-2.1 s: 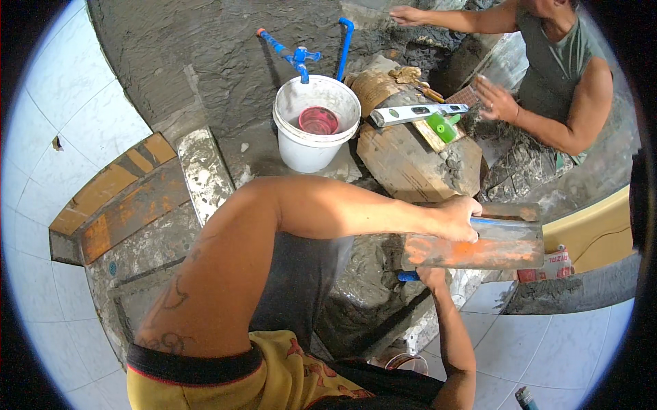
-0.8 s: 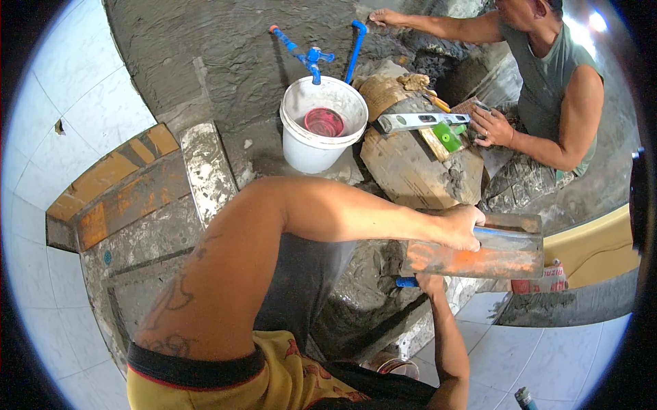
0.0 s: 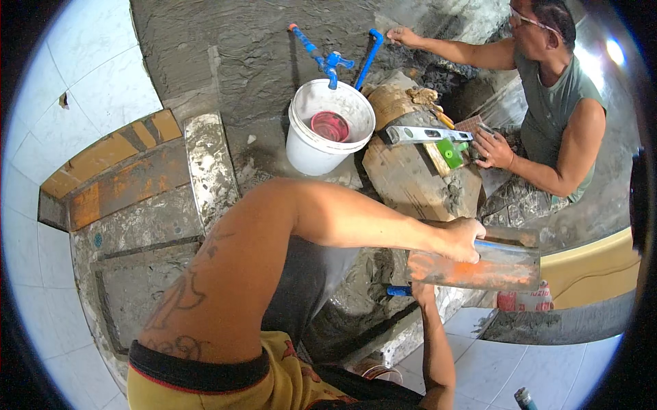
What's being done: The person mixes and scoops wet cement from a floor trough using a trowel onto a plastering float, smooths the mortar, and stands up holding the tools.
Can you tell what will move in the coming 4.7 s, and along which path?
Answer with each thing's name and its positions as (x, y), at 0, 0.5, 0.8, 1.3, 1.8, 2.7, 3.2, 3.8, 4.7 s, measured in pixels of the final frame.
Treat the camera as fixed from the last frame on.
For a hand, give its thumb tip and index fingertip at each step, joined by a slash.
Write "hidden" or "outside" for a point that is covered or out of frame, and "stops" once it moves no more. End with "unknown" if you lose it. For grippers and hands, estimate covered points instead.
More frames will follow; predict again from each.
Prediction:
orange-stained rectangular plastering float: (478, 257) (478, 257) (475, 258) (514, 236) (508, 232) (501, 210) (493, 227) (495, 231) (513, 232)
left hand: (473, 260)/(472, 249) (472, 260)/(472, 248) (470, 260)/(469, 247) (497, 257)/(485, 228) (498, 252)/(488, 228) (485, 237)/(483, 216) (483, 252)/(476, 236) (485, 254)/(482, 237) (508, 252)/(496, 241)
right hand: (411, 276)/(412, 268) (412, 277)/(409, 271) (409, 278)/(409, 274) (404, 285)/(412, 286) (405, 266)/(409, 262) (405, 266)/(404, 268) (405, 254)/(405, 254) (406, 263)/(407, 258) (410, 276)/(410, 273)

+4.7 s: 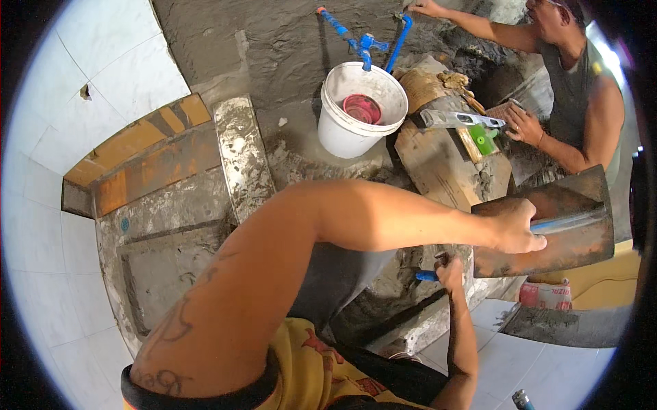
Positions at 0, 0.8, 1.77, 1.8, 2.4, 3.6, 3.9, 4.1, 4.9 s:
orange-stained rectangular plastering float: (544, 225) (544, 251) (534, 237) (535, 233) (529, 233) (515, 224) (516, 224) (499, 262) (493, 275)
blue-handled trowel: (421, 276) (420, 275) (421, 272) (420, 271) (422, 272) (418, 274) (418, 275) (417, 291) (407, 304)
left hand: (539, 245)/(527, 233) (536, 264)/(524, 250) (529, 248)/(520, 240) (530, 248)/(521, 241) (527, 249)/(520, 242) (512, 239)/(505, 230) (505, 233)/(504, 221) (493, 251)/(484, 248) (489, 257)/(482, 250)
right hand: (441, 263)/(441, 260) (442, 261)/(438, 257) (441, 250)/(439, 248) (441, 250)/(439, 247) (438, 258)/(444, 253) (434, 264)/(440, 250) (432, 276)/(437, 281) (417, 299)/(421, 308) (402, 314)/(411, 311)

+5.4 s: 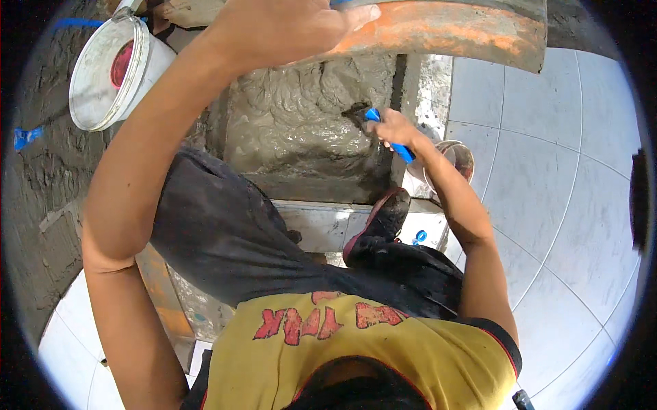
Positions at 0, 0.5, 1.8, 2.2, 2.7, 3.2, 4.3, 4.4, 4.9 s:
orange-stained rectangular plastering float: (411, 23) (398, 15) outside outside outside outside (324, 12) (325, 29) (296, 44)
blue-handled trowel: (371, 116) (372, 108) (381, 83) (380, 125) (380, 92) (351, 113) (377, 102) (373, 90) (374, 127)
left hand: (363, 12)/(343, 12) (343, 2)/(329, 15) (331, 1)/(316, 4) (332, 1)/(320, 7) outside/(302, 4) outside/(309, 6) (322, 49)/(302, 37) (325, 62)/(309, 47) (295, 69)/(281, 63)
right hand: (366, 126)/(377, 123) (360, 105)/(373, 124) (370, 80)/(377, 87) (374, 123)/(383, 132) (373, 88)/(384, 97) (349, 117)/(360, 119) (370, 113)/(373, 119) (364, 102)/(367, 108) (370, 134)/(372, 143)

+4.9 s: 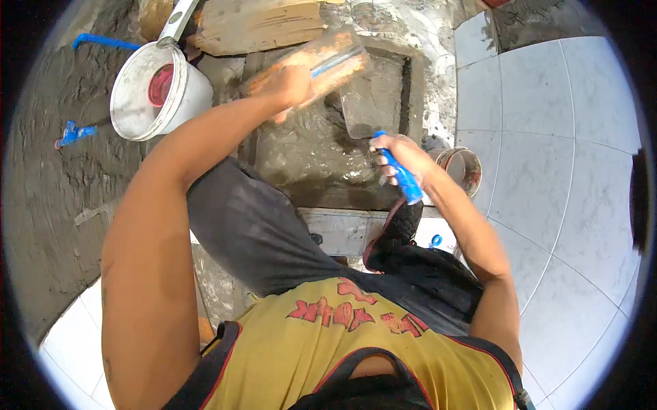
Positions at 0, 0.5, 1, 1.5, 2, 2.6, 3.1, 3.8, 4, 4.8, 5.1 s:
orange-stained rectangular plastering float: (311, 72) (334, 83) (307, 93) (306, 126) (331, 126) (367, 85) (422, 84) (413, 81) (405, 78) (482, 41) outside
blue-handled trowel: (378, 136) (378, 120) (436, 111) (357, 163) (441, 117) (395, 68) (458, 63) (452, 59) (444, 57) outside outside
white bucket with red dipper: (159, 90) (159, 90) (159, 90) (159, 90) (159, 90) (159, 90) (161, 98) (169, 119) (170, 137) (177, 139) (177, 139)
left hand: (312, 93)/(300, 88) (338, 101)/(322, 85) (321, 84)/(305, 85) (301, 98)/(313, 111) (336, 106)/(337, 118) (374, 109)/(373, 94) (147, 129)/(159, 132) (165, 158)/(169, 159) (172, 184)/(173, 181) (255, 205)/(266, 189) (253, 206)/(258, 193)
right hand: (375, 143)/(377, 150) (390, 130)/(389, 118) (440, 138)/(448, 131) (352, 180)/(362, 178) (426, 121)/(426, 131) (379, 82)/(372, 84) (443, 78)/(439, 77) (438, 71)/(432, 71) (432, 68)/(427, 69) outside outside

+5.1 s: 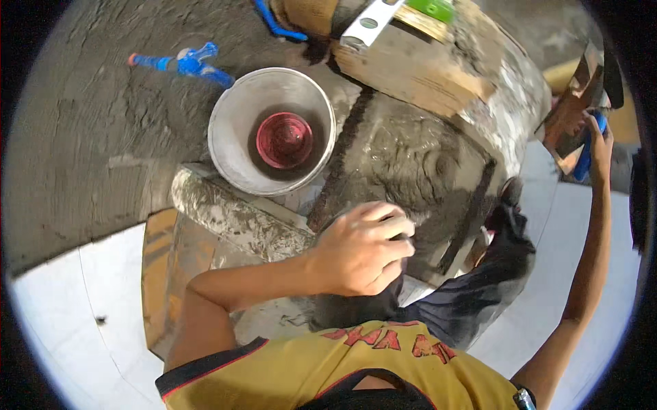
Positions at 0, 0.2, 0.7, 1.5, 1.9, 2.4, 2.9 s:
orange-stained rectangular plastering float: (573, 113) (556, 94) (587, 101) hidden hidden hidden (558, 30)
blue-handled trowel: (602, 113) (580, 80) (591, 93) hidden hidden hidden (547, 15)
left hand: (397, 261)/(408, 252) (372, 241)/(386, 229) (394, 268)/(381, 246) (497, 267)/(479, 252) (539, 10)/(530, 7) (536, 18)/(532, 22) (578, 30)/(572, 29)
right hand: (589, 115)/(585, 112) (571, 83)/(571, 87) (589, 103)/(587, 104) unknown

